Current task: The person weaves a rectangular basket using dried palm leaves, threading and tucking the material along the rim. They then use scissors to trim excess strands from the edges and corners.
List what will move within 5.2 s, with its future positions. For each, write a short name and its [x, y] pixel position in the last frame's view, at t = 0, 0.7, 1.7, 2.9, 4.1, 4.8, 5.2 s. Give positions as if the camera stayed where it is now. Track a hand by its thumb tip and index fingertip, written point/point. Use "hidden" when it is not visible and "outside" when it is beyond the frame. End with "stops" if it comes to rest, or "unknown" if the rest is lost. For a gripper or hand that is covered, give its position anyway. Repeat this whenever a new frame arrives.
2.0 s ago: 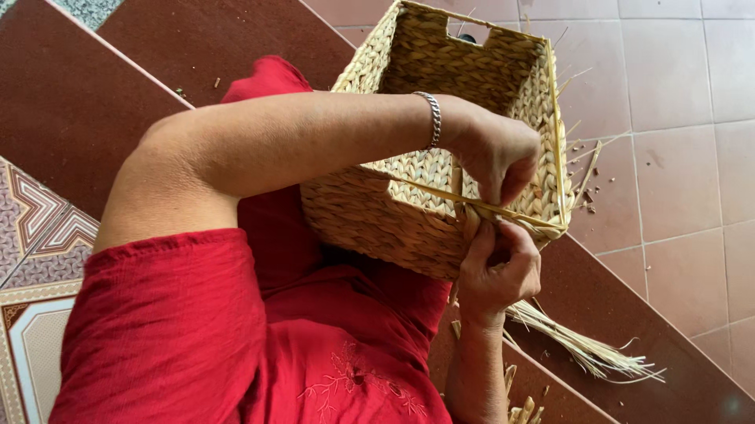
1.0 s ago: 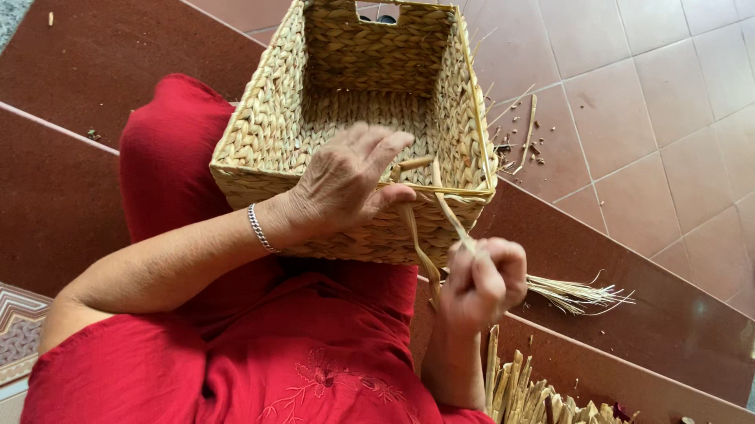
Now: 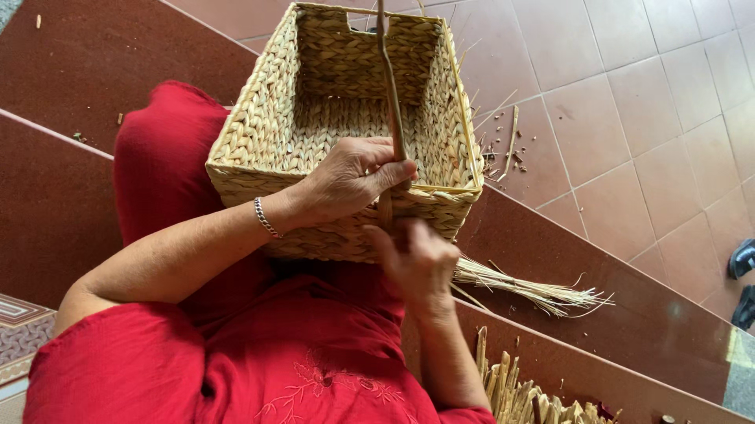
woven rectangular basket: [350, 132] [352, 132] [384, 142] [393, 139] [392, 141] [404, 133] [392, 136]
long dried leaf strand: [392, 94] [390, 84] [403, 125] [397, 116] [404, 86] [467, 303] [511, 288]
shorter dried leaf strand: [386, 218] [366, 235] [362, 244] [413, 262] [424, 127] [417, 114] [419, 206]
left hand: [411, 171]/[412, 173] [391, 143]/[396, 163] [434, 182]/[428, 194] [410, 216]/[440, 169] [421, 158]/[428, 133] [411, 222]/[453, 197] [409, 203]/[421, 197]
right hand: [374, 228]/[398, 229] [363, 228]/[365, 237] [418, 241]/[418, 239] [429, 235]/[410, 248] [433, 231]/[440, 220] [435, 226]/[443, 222] [462, 225]/[457, 219]

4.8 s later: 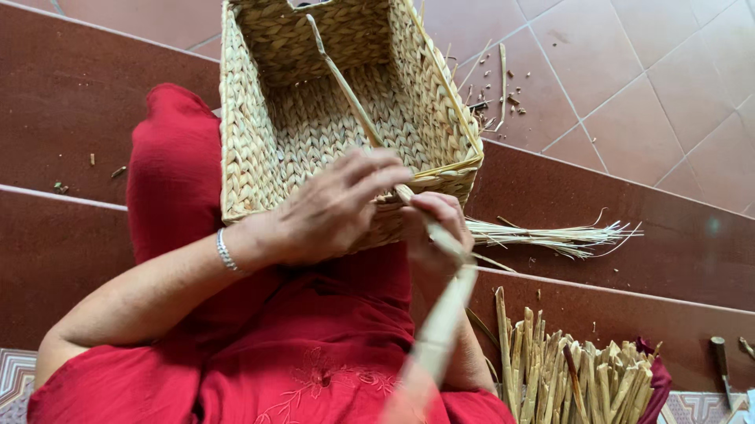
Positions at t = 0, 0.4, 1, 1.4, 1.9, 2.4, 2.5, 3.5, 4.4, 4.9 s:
long dried leaf strand: [454, 283] [506, 253] [501, 252] [502, 253] [475, 210] [474, 216] [473, 216] [479, 212] [471, 211] [470, 210]
shorter dried leaf strand: [349, 94] [388, 189] [387, 188] [388, 203] [370, 168] [370, 187] [369, 192] [350, 177] [346, 199] [346, 191]
left hand: [376, 212]/[410, 177] [380, 187]/[391, 177] [374, 190]/[385, 176] [379, 239]/[381, 218] [355, 143]/[373, 141] [360, 200]/[387, 165] [361, 216]/[386, 171] [323, 171]/[323, 174] [348, 227]/[337, 209] [336, 213]/[341, 190]
right hand: [406, 207]/[412, 202] [440, 197]/[435, 191] [444, 198]/[435, 200] [405, 234]/[406, 231] [408, 194]/[407, 178] [410, 194]/[407, 180] stops

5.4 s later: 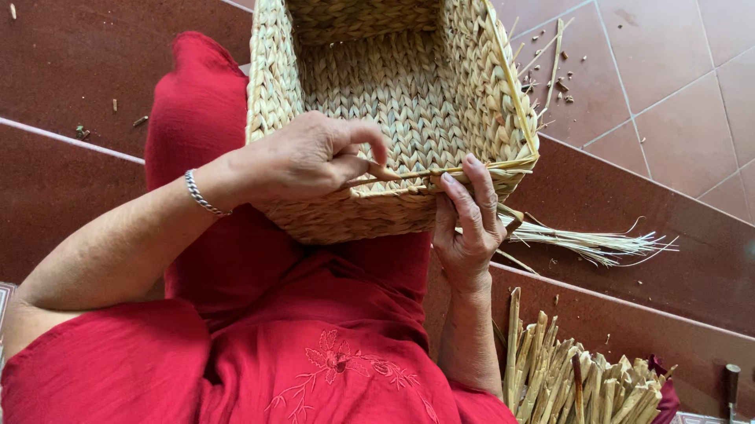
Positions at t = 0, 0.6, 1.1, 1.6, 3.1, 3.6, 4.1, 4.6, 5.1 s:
long dried leaf strand: [514, 219] [514, 219] [514, 219] [511, 219] [481, 226] stops
shorter dried leaf strand: [380, 172] [370, 188] [365, 186] [360, 183] [366, 193] [354, 170] [342, 146] [354, 146] [385, 164]
left hand: [362, 166]/[380, 164] [360, 211]/[395, 169] [367, 188]/[377, 178] [330, 189]/[351, 180] [348, 210]/[384, 151] [347, 215]/[362, 194] [360, 171]/[363, 150] [367, 168]/[346, 125] [368, 178]/[379, 169]
right hand: [444, 190]/[447, 177] [446, 191]/[449, 177] [445, 192]/[448, 178] [437, 196]/[448, 178] [361, 211]/[369, 183] [311, 247]/[323, 252] [377, 218]/[378, 228] [384, 200]/[400, 164] [377, 199]/[407, 154]

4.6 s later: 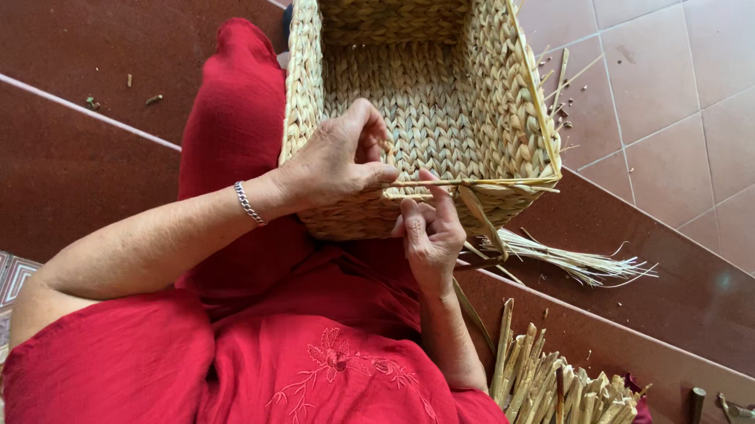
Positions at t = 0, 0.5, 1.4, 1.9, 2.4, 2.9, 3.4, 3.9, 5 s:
shorter dried leaf strand: [387, 151] [414, 171] [384, 199] [352, 171] [369, 153] [387, 187] [381, 199] [382, 196] [370, 189]
left hand: [398, 173]/[381, 130] [397, 183]/[408, 175] [360, 199]/[390, 172] [374, 182]/[373, 175] [383, 174]/[362, 130] [384, 193]/[389, 180] [376, 198]/[370, 193] [377, 184]/[380, 182] [342, 190]/[362, 185]
right hand: [406, 205]/[424, 172] [400, 204]/[433, 164] [368, 215]/[378, 226] [380, 208]/[393, 230] [405, 200]/[407, 194] [404, 200]/[420, 173] [378, 212]/[385, 210] [373, 213]/[383, 213] [364, 195]/[376, 199]

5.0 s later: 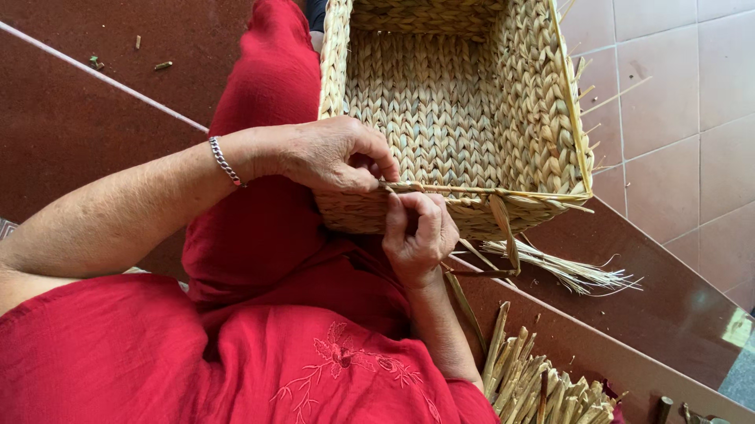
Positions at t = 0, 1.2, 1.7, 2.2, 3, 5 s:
woven rectangular basket: [448, 106] [454, 129] [451, 131] [443, 129] [443, 129] hidden
shorter dried leaf strand: [399, 186] [417, 203] [412, 202] [399, 200] hidden hidden
left hand: [370, 185]/[390, 181] [385, 201]/[405, 201] [396, 197]/[404, 193] [374, 190]/[371, 186] [364, 202]/[356, 199] unknown
right hand: [393, 192]/[405, 197] [408, 209]/[411, 198] [392, 213]/[401, 197] [395, 212]/[394, 194] [372, 230]/[391, 200] [456, 317]/[466, 313]

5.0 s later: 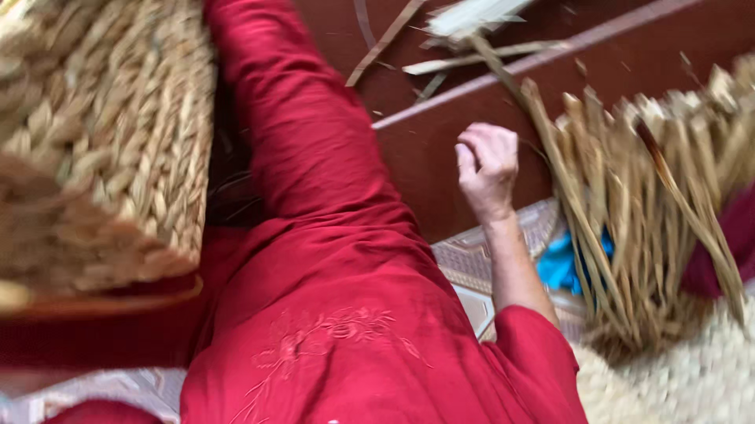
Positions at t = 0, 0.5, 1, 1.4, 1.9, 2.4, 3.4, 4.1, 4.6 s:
dark metal scissors: hidden hidden hidden outside outside outside outside outside [218, 51]
right hand: [459, 143]/[463, 131] [211, 201]/[182, 196] [207, 166]/[183, 159] outside unknown

